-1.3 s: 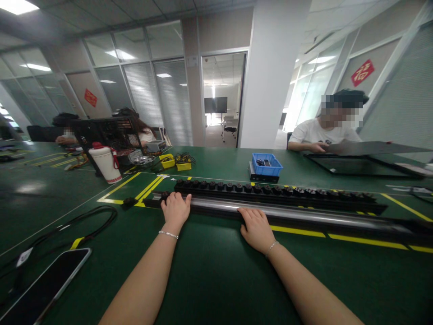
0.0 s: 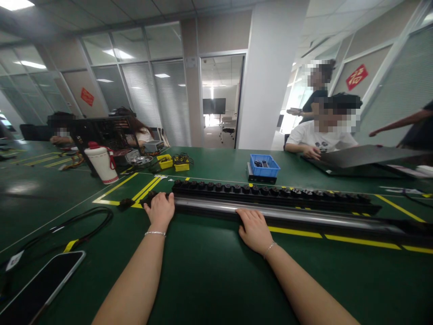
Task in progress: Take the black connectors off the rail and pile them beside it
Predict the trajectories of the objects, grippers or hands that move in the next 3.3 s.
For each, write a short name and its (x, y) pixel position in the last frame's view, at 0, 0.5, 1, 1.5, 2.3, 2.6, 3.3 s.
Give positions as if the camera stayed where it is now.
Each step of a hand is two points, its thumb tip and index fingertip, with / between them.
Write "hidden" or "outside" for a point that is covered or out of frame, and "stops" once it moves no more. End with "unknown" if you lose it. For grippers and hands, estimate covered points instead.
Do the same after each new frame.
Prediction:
black connector: (150, 198) (147, 196) (148, 196) (147, 196) (148, 195) (147, 195) (142, 194)
left hand: (171, 194)/(166, 194) (165, 192)/(162, 196) (167, 193)/(162, 193) (166, 193)/(162, 192) (157, 196)/(157, 197) (154, 195)/(156, 196) (146, 193)/(151, 193)

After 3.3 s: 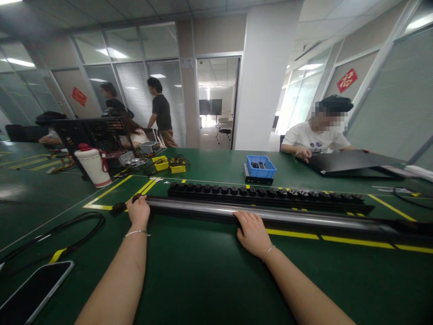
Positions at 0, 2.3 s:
left hand: (141, 197)/(146, 197) (128, 194)/(136, 191)

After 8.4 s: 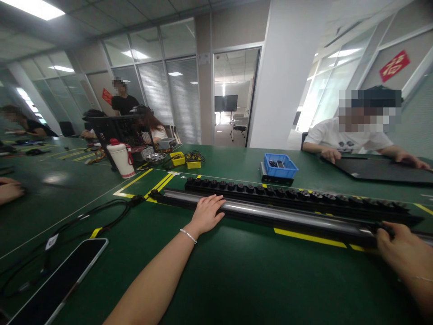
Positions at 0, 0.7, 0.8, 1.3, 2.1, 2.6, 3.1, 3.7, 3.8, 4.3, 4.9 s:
black connector: (383, 230) (371, 228) (370, 227) (360, 225) (348, 223) (346, 223) (339, 223) (328, 221) (327, 221) (321, 220) (316, 220)
right hand: (378, 227)/(383, 227) (364, 223)/(372, 224) (363, 223)/(370, 224) (352, 223)/(360, 222) (345, 223)/(350, 219) (343, 224)/(347, 218) (336, 223)/(340, 216) (328, 225)/(330, 214) (328, 225)/(329, 214) (323, 223)/(324, 214) (318, 223)/(319, 213)

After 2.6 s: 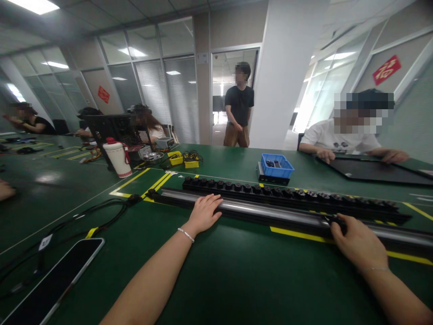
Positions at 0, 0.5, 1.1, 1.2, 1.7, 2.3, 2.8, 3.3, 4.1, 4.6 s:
black connector: (336, 221) (329, 220) (320, 219) (319, 219) (313, 218) (308, 218) (302, 216) (291, 214) (288, 214) (282, 213)
right hand: (333, 221)/(338, 216) (327, 221)/(330, 214) (319, 223)/(321, 212) (319, 222)/(320, 212) (315, 221)/(316, 212) (309, 220)/(311, 211) (304, 220)/(305, 209) (292, 221)/(294, 207) (282, 225)/(282, 213) (277, 226)/(276, 212)

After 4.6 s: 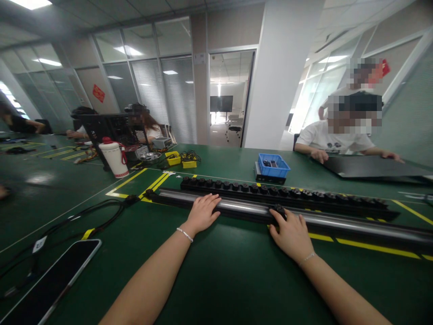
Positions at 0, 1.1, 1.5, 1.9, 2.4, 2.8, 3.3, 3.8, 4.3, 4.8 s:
black connector: (278, 211) (268, 210) (263, 209) (260, 208) (254, 206) (253, 206) (250, 205) (247, 204) (244, 203) (243, 203)
right hand: (274, 223)/(272, 210) (265, 224)/(263, 209) (260, 222)/(258, 208) (259, 224)/(255, 208) (255, 225)/(251, 209) (254, 225)/(250, 210) (250, 226)/(246, 209) (246, 225)/(243, 209) (245, 226)/(239, 208) (249, 224)/(243, 209)

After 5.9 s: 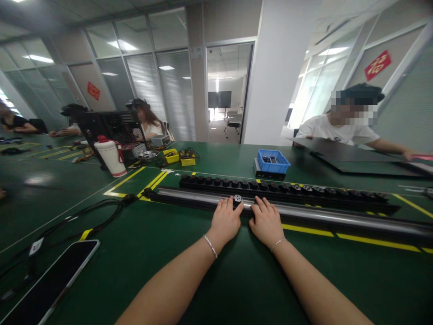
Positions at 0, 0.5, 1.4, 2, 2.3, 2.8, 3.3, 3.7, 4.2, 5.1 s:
black connector: (237, 200) (235, 200) (230, 199) (222, 197) (216, 197) (214, 196) (208, 196) (206, 196) (199, 195) (198, 195)
left hand: (238, 217)/(243, 204) (236, 218)/(242, 203) (234, 215)/(234, 201) (230, 217)/(229, 200) (228, 218)/(221, 198) (227, 220)/(218, 198) (222, 213)/(213, 198) (219, 213)/(210, 197) (215, 212)/(204, 197) (209, 205)/(205, 199)

